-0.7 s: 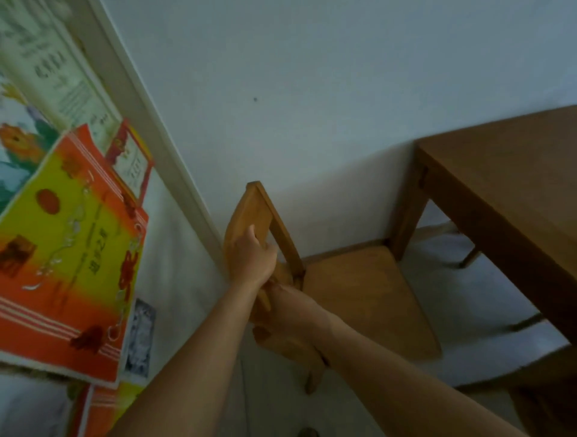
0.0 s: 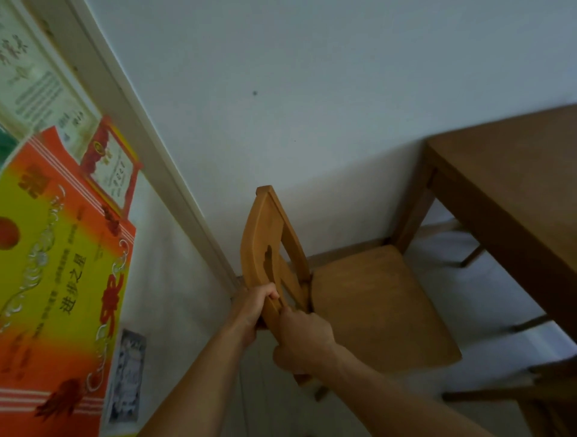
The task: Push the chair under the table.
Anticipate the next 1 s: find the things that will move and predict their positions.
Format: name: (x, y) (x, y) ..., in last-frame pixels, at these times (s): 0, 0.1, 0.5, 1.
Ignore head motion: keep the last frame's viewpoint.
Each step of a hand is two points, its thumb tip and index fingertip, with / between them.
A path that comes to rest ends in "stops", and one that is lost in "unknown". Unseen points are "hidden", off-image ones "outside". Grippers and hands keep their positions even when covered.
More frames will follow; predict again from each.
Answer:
wooden chair: (329, 293) (339, 288) (401, 260) (467, 230)
left hand: (279, 299)/(274, 297) (293, 292)/(289, 290) (373, 255)/(353, 239) (465, 231)/(432, 219)
right hand: (280, 343)/(280, 325) (296, 337)/(297, 320) (380, 299)/(378, 291) (478, 265)/(475, 261)

